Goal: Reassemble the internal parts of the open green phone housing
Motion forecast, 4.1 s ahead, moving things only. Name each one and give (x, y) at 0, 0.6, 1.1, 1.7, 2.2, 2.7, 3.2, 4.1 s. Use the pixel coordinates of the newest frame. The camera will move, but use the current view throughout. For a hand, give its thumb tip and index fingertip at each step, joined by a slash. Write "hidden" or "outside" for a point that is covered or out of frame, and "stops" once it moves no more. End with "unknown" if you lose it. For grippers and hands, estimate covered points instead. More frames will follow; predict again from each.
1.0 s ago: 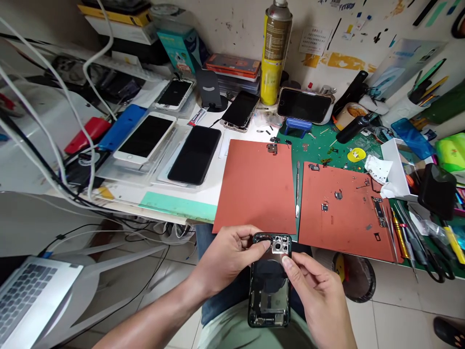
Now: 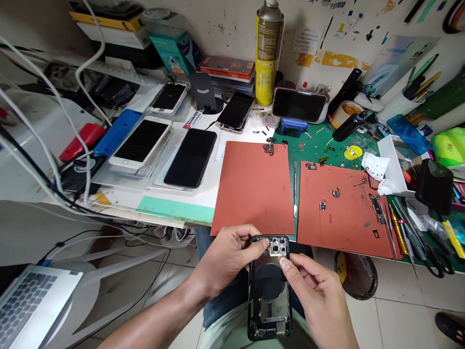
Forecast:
open green phone housing: (270, 287) (267, 286) (274, 287) (276, 288) (276, 287) (277, 286) (280, 287) (265, 229)
left hand: (276, 242)/(265, 253) (278, 239)/(281, 238) (271, 242)/(276, 248) (270, 241)/(273, 254) (268, 239)/(269, 253) (271, 238)/(271, 253) (271, 228)/(274, 233) (234, 239)/(240, 208)
right hand: (282, 259)/(275, 268) (279, 261)/(270, 262) (281, 262)/(273, 263) (281, 263)/(276, 275) (282, 261)/(279, 277) (282, 260)/(280, 278) (287, 247)/(275, 253) (274, 204)/(268, 212)

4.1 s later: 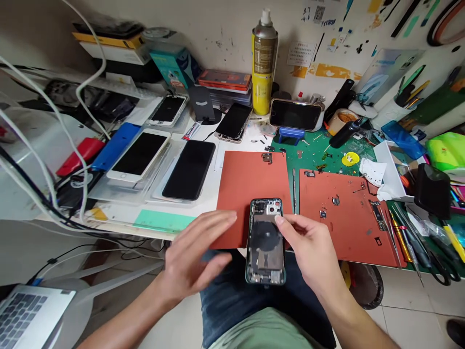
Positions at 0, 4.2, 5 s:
open green phone housing: (266, 241) (259, 206) (252, 217)
silver screwdriver with red cap: (409, 247) (375, 178) (295, 206)
right hand: (275, 215)/(268, 222) (365, 183)/(384, 177) (288, 206)/(308, 200)

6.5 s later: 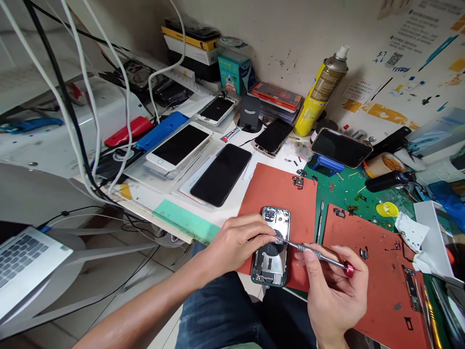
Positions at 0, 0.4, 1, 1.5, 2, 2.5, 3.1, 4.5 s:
open green phone housing: (271, 246) (271, 246) (273, 246) (280, 246) (278, 250) stops
silver screwdriver with red cap: (320, 256) (322, 257) (298, 300) (321, 305) (341, 249) (314, 230) (305, 233) (291, 231)
left hand: (272, 234)/(278, 238) (278, 240)/(275, 233) (251, 226)/(276, 216) (250, 235)/(279, 217) (252, 235)/(281, 216) stops
right hand: (307, 252)/(333, 250) (310, 251)/(336, 249) (302, 292)/(309, 280) (334, 299)/(341, 283) (320, 251)/(367, 241) (301, 226)/(306, 221) (295, 228)/(293, 234) (298, 245)/(287, 243)

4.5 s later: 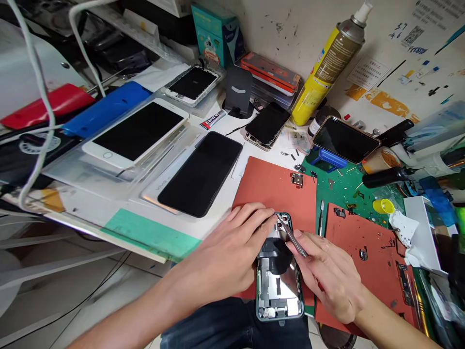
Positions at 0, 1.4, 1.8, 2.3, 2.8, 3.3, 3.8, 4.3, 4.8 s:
silver screwdriver with red cap: (294, 241) (317, 243) (310, 250) (308, 249) (309, 250) (310, 250) (322, 288) (340, 348) (329, 259)
left hand: (248, 247)/(279, 221) (270, 324)/(285, 223) (274, 253)/(280, 225) (269, 249)/(277, 223) (268, 249)/(278, 224) (268, 248)/(278, 224) (253, 247)/(278, 222) (246, 245)/(279, 223) (248, 243)/(279, 220)
right hand: (302, 258)/(291, 259) (315, 243)/(327, 236) (308, 250)/(321, 242) (304, 251)/(317, 244) (302, 253)/(317, 244) (307, 255)/(321, 245) unknown

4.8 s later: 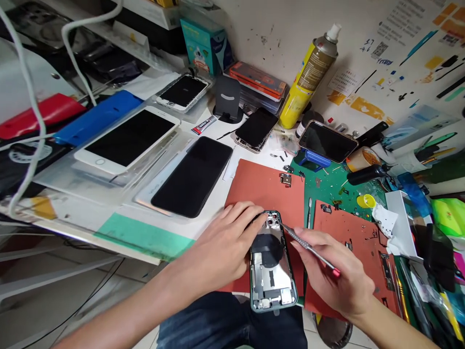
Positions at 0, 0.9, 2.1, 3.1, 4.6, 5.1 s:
silver screwdriver with red cap: (311, 249) (289, 239) (282, 237) (277, 235) (274, 237) (274, 238)
left hand: (240, 241)/(269, 219) (241, 231)/(262, 224) (243, 230)/(259, 228) (246, 230)/(260, 226) (245, 234)/(268, 217) (246, 235)/(268, 218)
right hand: (300, 247)/(301, 247) (297, 257)/(285, 255) (305, 254)/(282, 255) (291, 262)/(279, 256) (277, 278)/(267, 262) (273, 275)/(265, 259)

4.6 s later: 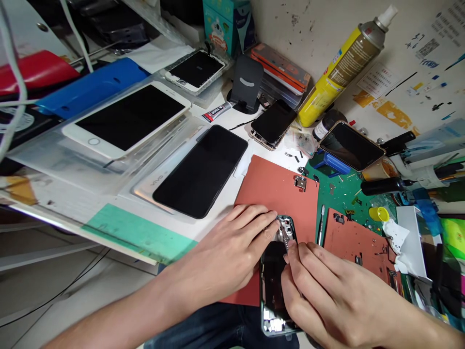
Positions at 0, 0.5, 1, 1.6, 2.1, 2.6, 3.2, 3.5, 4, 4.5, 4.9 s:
right hand: (294, 298)/(280, 276) (288, 293)/(279, 272) (286, 293)/(277, 272) (290, 290)/(282, 279) (291, 300)/(282, 282) (289, 289)/(281, 275) (292, 284)/(282, 273) (295, 282)/(287, 274) (303, 290)/(286, 272) (291, 300)/(276, 279) (292, 286)/(277, 274)

